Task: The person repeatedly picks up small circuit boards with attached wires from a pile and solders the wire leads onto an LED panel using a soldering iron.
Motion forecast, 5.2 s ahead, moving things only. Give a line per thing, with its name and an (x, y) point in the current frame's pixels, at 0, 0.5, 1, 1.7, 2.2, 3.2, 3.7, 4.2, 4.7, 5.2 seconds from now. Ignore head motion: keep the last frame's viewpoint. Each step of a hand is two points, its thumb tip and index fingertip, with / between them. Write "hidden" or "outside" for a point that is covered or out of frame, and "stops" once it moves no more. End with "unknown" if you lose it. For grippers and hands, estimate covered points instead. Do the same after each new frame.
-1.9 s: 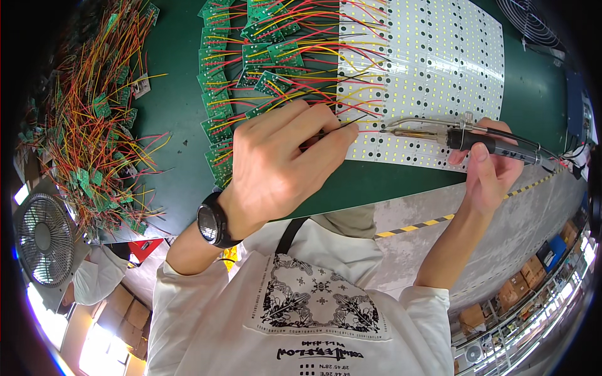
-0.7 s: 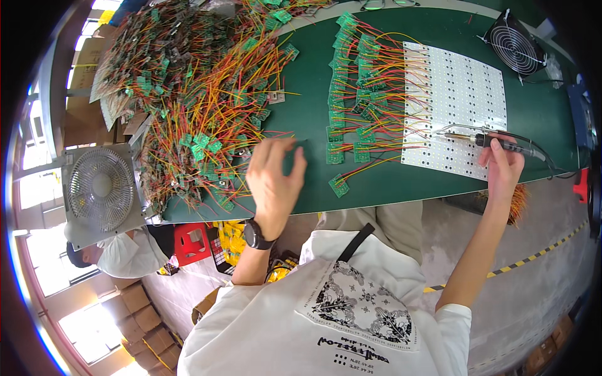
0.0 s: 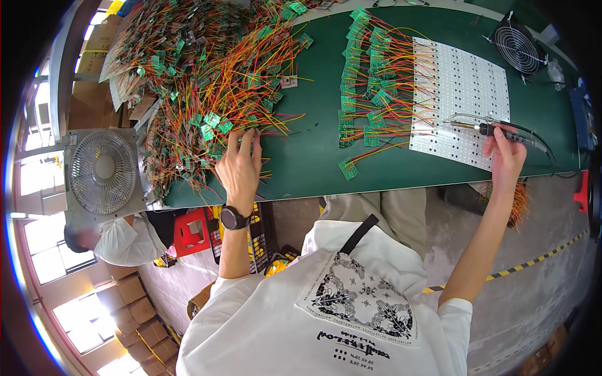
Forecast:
soldering iron: (495, 131) (494, 130) (495, 129) (495, 132) (497, 136) (492, 149) (489, 151) (488, 150) (488, 151) (494, 149)
small green wired circuit board: hidden (239, 147) (275, 156) (330, 131) hidden hidden hidden hidden hidden hidden
left hand: (255, 140)/(251, 131) (247, 140)/(245, 135) (277, 153)/(272, 149) (327, 115)/(329, 108) (422, 136)/(433, 129) (405, 143)/(416, 135) stops
right hand: (497, 130)/(494, 123) (497, 130)/(494, 123) (498, 129)/(494, 122) (499, 131)/(497, 124) (498, 133)/(496, 127) (496, 149)/(497, 139) (492, 150)/(493, 140) (492, 149)/(494, 139) (491, 152)/(493, 140) (499, 150)/(498, 137)

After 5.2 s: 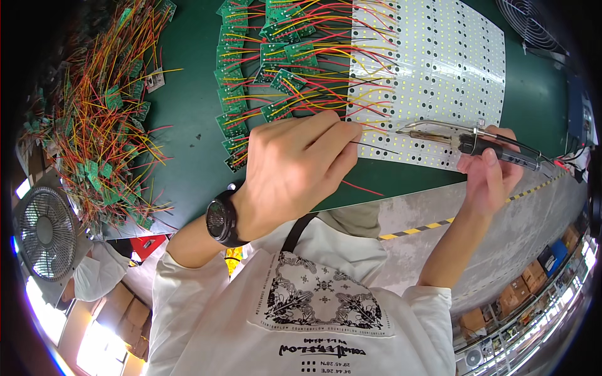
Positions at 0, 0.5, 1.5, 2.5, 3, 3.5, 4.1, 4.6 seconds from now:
soldering iron: (480, 147) (479, 145) (480, 143) (471, 148) (468, 149) (469, 147) (481, 128) (477, 117)
small green wired circuit board: hidden hidden hidden hidden hidden hidden (245, 186) (285, 171)
left hand: (341, 139)/(355, 130) (347, 210)/(359, 183) (337, 194)/(345, 179) (356, 154)/(367, 145) (350, 157)/(365, 144) unknown
right hand: (488, 151)/(488, 130) (486, 148)/(487, 128) (485, 145)/(487, 125) (476, 150)/(480, 131) (472, 152)/(476, 133) (475, 150)/(479, 127) (489, 129)/(485, 113) (484, 117)/(479, 106)

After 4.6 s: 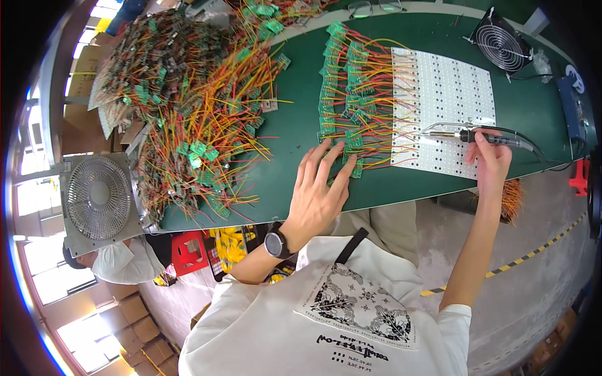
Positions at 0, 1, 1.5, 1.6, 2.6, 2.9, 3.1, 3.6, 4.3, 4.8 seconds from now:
soldering iron: (475, 136) (483, 111) (482, 113) (485, 112) (483, 114) (481, 115) (481, 114) (484, 116) (482, 119) (486, 122)
small green wired circuit board: hidden hidden hidden hidden hidden (190, 156) (188, 156) (188, 191) (383, 165) hidden
left hand: (341, 178)/(354, 154) outside outside outside (227, 168)/(222, 159) (200, 143)/(190, 146) (198, 143)/(188, 144) (198, 171)/(199, 169) (378, 148)/(381, 139) (400, 152)/(409, 142)
right hand: (479, 134)/(476, 128) (490, 110)/(489, 107) (490, 110)/(489, 108) (492, 111)/(490, 108) (489, 113)/(489, 110) (488, 113)/(488, 110) (488, 113)/(487, 110) (491, 115)/(489, 112) (490, 117)/(488, 114) (491, 121)/(491, 116)

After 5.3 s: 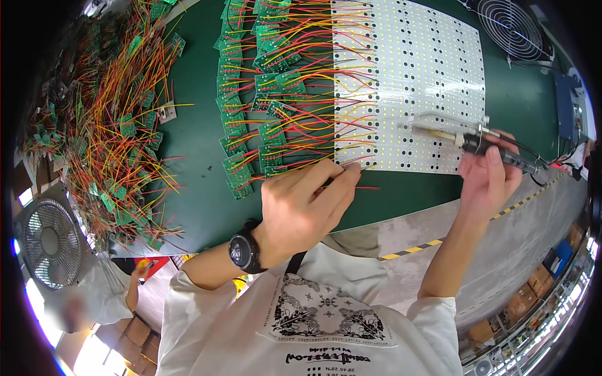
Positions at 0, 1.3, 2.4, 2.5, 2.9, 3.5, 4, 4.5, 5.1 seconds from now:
soldering iron: (481, 147) (458, 156) (463, 149) (464, 148) (461, 153) (456, 157) stops
right hand: (493, 146)/(488, 131) (460, 159)/(465, 136) (471, 150)/(469, 130) (471, 150)/(469, 130) (465, 152)/(464, 133) (460, 160)/(461, 137) stops

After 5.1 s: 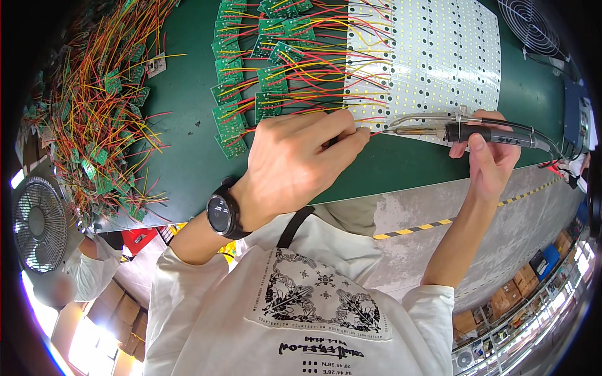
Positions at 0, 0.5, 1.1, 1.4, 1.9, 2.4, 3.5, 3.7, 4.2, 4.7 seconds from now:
soldering iron: (468, 133) (473, 130) (509, 109) (514, 110) (522, 53) (501, 13) (507, 22) (507, 25) (509, 29) (508, 30)
white LED panel: (425, 56) (425, 56) (425, 56) (425, 45) (408, 65) (416, 85) stops
small green wired circuit board: hidden hidden hidden hidden hidden hidden (61, 209) (65, 197) (187, 106) (278, 90)
right hand: (473, 136)/(474, 113) (480, 133)/(479, 111) (511, 114)/(509, 106) (518, 118)/(513, 108) (528, 61)/(520, 55) (502, 13)/(499, 14) (505, 17)/(500, 16) (506, 19)/(500, 19) (501, 16)/(495, 19) (505, 20)/(499, 19)

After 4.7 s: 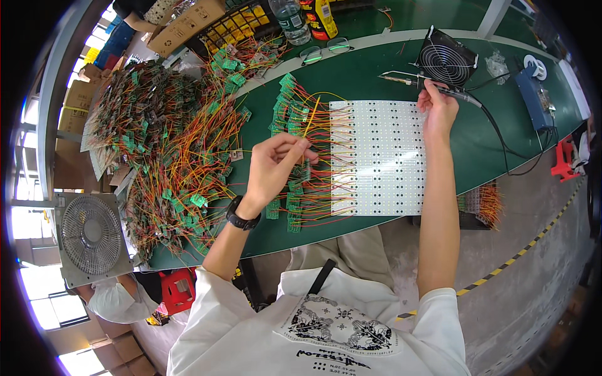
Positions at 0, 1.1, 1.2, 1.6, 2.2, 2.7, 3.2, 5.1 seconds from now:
soldering iron: (433, 86) (437, 90) (438, 87) (440, 85) (440, 87) (437, 86) (440, 98) (430, 99)
left hand: (303, 144)/(307, 143) (354, 88)/(355, 90) (359, 89)/(359, 90) (369, 85)/(367, 85) (364, 99)/(364, 98) (359, 104)/(360, 103) (360, 102)/(360, 100) unknown
right hand: (427, 81)/(425, 83) (434, 85)/(433, 85) (436, 83)/(436, 84) (439, 81)/(439, 82) (441, 84)/(441, 85) (437, 85)/(439, 86) (438, 95)/(436, 93) (430, 98)/(428, 94)

